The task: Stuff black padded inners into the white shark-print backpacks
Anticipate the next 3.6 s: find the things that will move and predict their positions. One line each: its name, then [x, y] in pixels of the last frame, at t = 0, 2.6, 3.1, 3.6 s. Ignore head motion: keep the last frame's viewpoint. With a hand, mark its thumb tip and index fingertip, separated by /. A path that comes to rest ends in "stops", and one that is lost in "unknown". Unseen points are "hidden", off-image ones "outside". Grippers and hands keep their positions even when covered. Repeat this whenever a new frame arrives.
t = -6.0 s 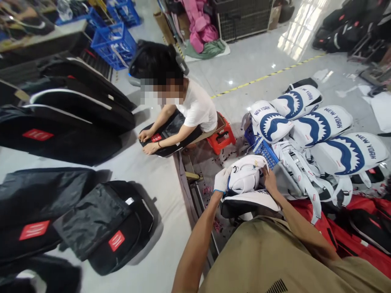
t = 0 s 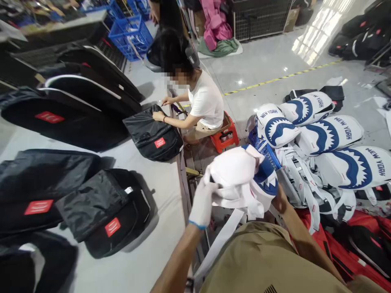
white shark-print backpack with black lining: [241, 181] [273, 225] [327, 210] [358, 202]
left hand: [217, 186]/[216, 175] [247, 261]/[225, 236] [220, 239]/[213, 223] [234, 230]/[232, 222]
right hand: [266, 177]/[261, 180] [308, 186]/[295, 181] unknown

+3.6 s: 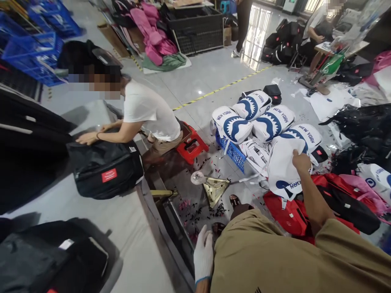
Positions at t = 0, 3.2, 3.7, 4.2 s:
white shark-print backpack with black lining: [287, 167] [245, 196] stops
white shark-print backpack with black lining: [55, 260] hidden outside outside

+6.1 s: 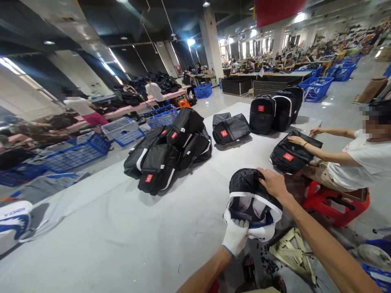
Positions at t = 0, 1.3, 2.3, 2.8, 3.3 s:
white shark-print backpack with black lining: [253, 203] [256, 202] [373, 268] [357, 236] [363, 257]
left hand: [245, 230]/[247, 226] [248, 224]/[247, 225] [338, 229]/[360, 220] [358, 214]/[343, 210] [365, 222]/[345, 224]
right hand: [258, 179]/[257, 171] [274, 203]/[267, 192] outside unknown

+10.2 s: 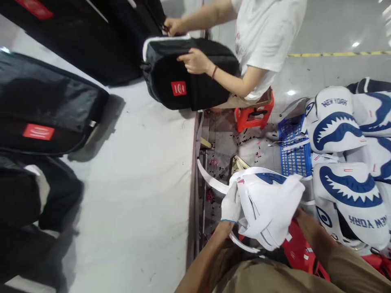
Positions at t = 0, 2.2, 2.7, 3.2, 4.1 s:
white shark-print backpack with black lining: [266, 205] [290, 239] [262, 223] [254, 217] hidden
left hand: [242, 193]/[235, 183] [246, 230]/[242, 204] [239, 222]/[233, 199] [256, 249]/[253, 227] outside/[266, 257]

